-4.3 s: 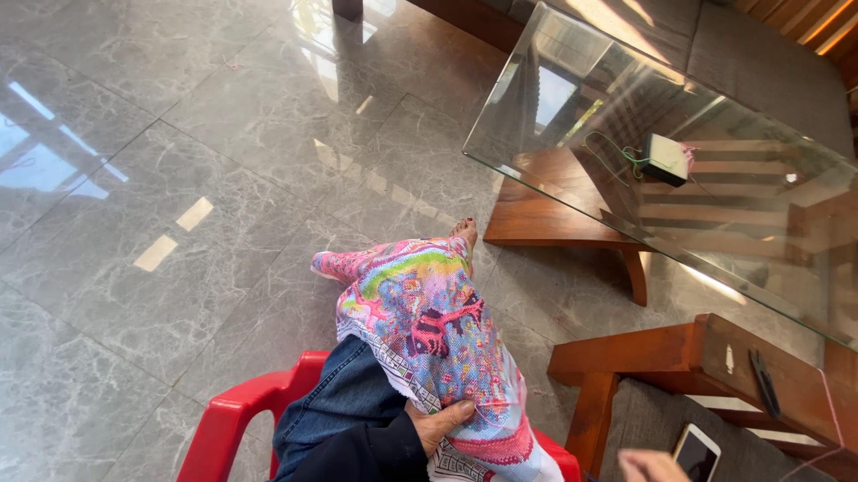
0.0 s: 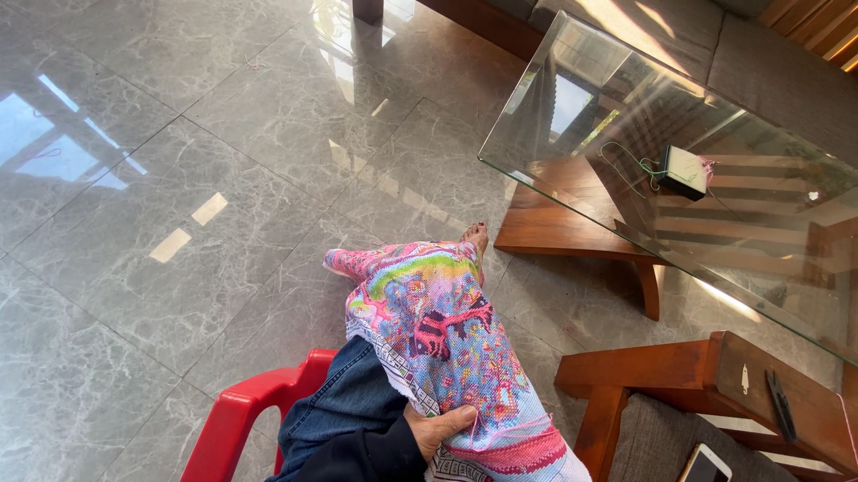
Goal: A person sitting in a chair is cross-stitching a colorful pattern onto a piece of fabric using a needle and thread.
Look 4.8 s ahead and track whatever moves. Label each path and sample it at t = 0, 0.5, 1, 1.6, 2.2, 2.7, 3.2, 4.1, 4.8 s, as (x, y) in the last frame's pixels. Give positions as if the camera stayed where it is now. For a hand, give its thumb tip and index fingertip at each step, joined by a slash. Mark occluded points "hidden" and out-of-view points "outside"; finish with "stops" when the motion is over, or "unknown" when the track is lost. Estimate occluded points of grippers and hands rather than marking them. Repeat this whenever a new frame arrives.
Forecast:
needle with pink thread: hidden hidden hidden (478, 415) (597, 436) (663, 447) (490, 413) (491, 411) (484, 409)
left hand: (473, 406)/(462, 368) (472, 408)/(453, 364) (482, 429)/(477, 383) (484, 423)/(477, 386) (482, 422)/(457, 374) (482, 411)/(471, 369) (476, 409)/(471, 373) (481, 407)/(469, 372) (479, 412)/(493, 406)

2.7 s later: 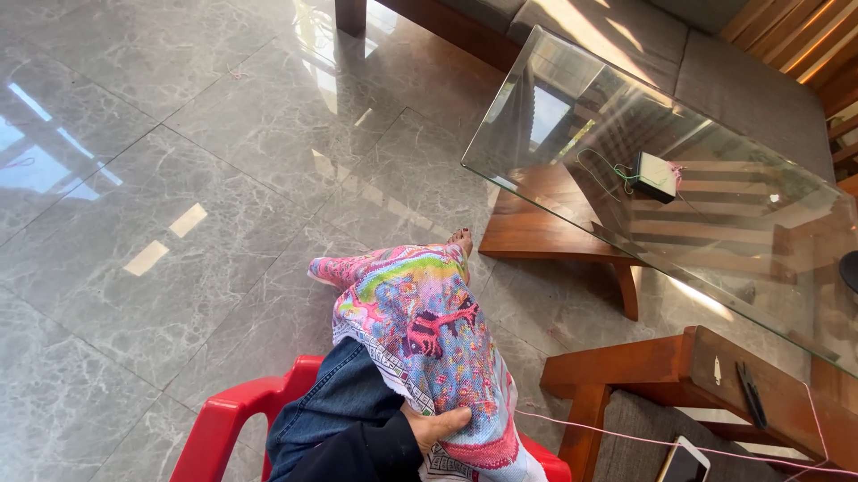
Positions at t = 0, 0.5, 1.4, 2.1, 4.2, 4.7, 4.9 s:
needle with pink thread: (643, 439) (477, 409) (478, 408) (471, 406) (537, 435) (484, 417) (484, 415)
left hand: (469, 408)/(458, 369) (464, 407)/(458, 372) (469, 405)/(456, 372) (467, 410)/(480, 404) (471, 405)/(459, 373) (470, 408)/(470, 385) (470, 406)/(469, 380)
right hand: (787, 385)/(786, 388) (481, 423)/(480, 408) (489, 421)/(481, 406) (473, 411)/(475, 407) (553, 428)/(551, 423) (489, 422)/(490, 416) (488, 424)/(488, 413)

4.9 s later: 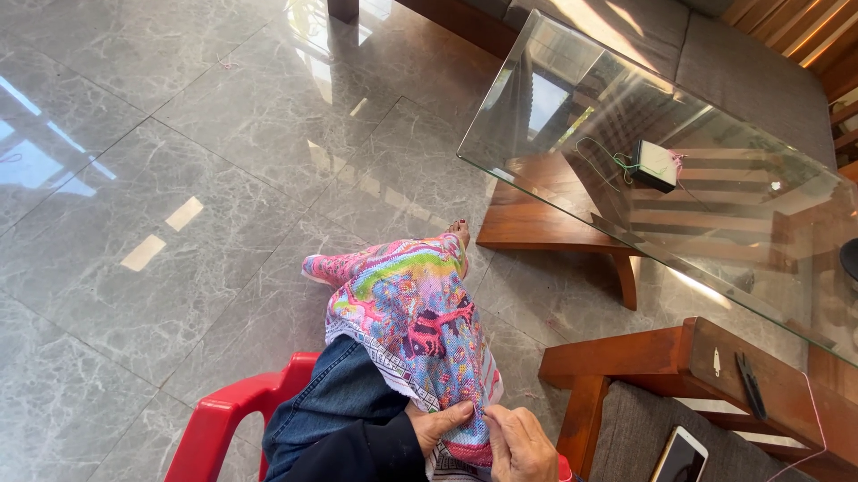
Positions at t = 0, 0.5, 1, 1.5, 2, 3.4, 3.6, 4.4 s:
needle with pink thread: (484, 410) (483, 409) (482, 407) (481, 401) (481, 404) (458, 400) (460, 395) hidden
left hand: (470, 401)/(468, 375) (469, 400)/(457, 366) (471, 401)/(461, 372) (471, 392)/(476, 384) (472, 399)/(482, 398) (469, 417)/(455, 375) (471, 422)/(456, 376) (425, 416)/(411, 351)
right hand: (488, 419)/(488, 408) (485, 417)/(487, 405) (484, 414)/(483, 410) (486, 409)/(483, 406) (485, 414)/(483, 410) (463, 401)/(463, 400) (465, 396)/(464, 396) unknown

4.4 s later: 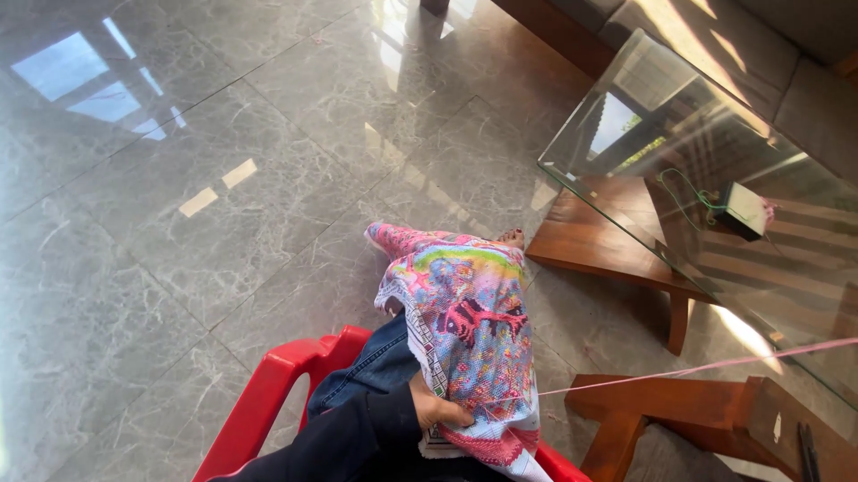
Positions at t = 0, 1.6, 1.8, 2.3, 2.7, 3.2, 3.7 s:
needle with pink thread: hidden (600, 423) (509, 400) (510, 396) (502, 410) stops
left hand: (476, 415)/(466, 349) (492, 413)/(491, 366) (490, 414)/(496, 372) (493, 419)/(492, 367) (489, 408)/(492, 370) (491, 413)/(496, 374) (493, 414)/(498, 374)

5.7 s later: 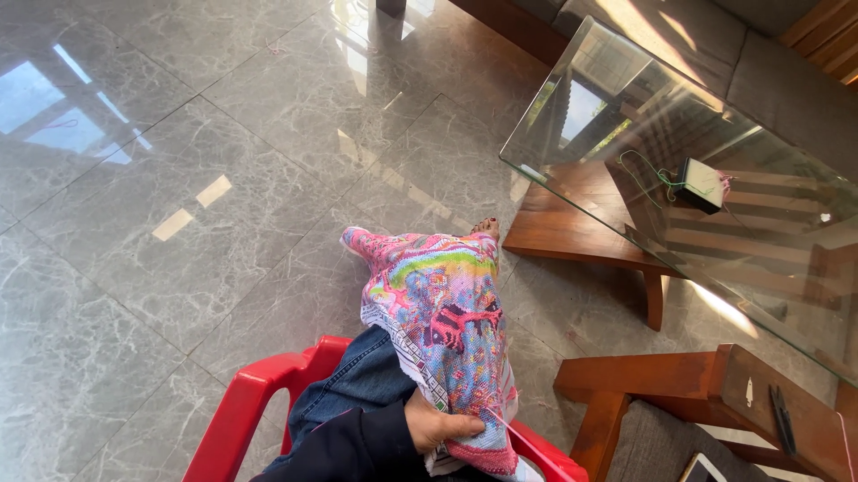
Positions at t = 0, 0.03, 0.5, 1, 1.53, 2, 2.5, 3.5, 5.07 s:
needle with pink thread: hidden hidden hidden (624, 431) (495, 413) (494, 413) (494, 410) (490, 412) (474, 409)

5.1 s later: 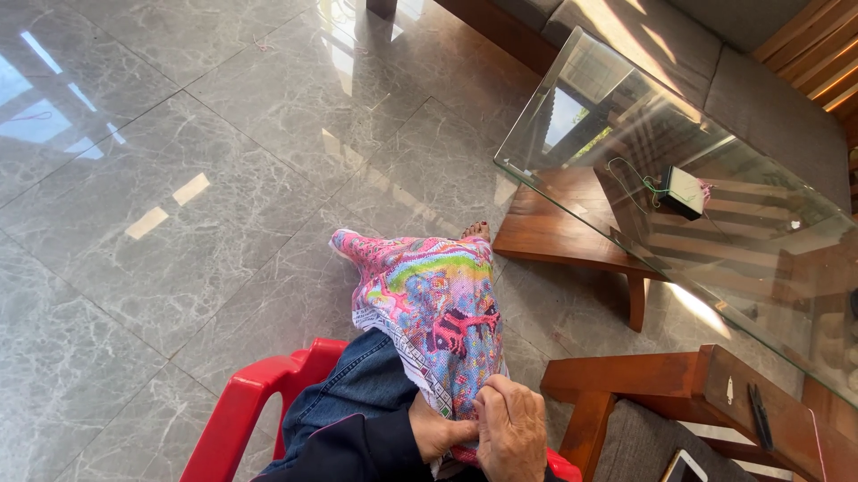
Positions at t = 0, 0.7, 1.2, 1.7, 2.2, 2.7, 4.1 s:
left hand: (493, 425)/(488, 384) (464, 418)/(456, 359) (466, 412)/(464, 362) (464, 406)/(462, 361) (465, 407)/(462, 361) (465, 410)/(465, 367) (468, 408)/(472, 372)

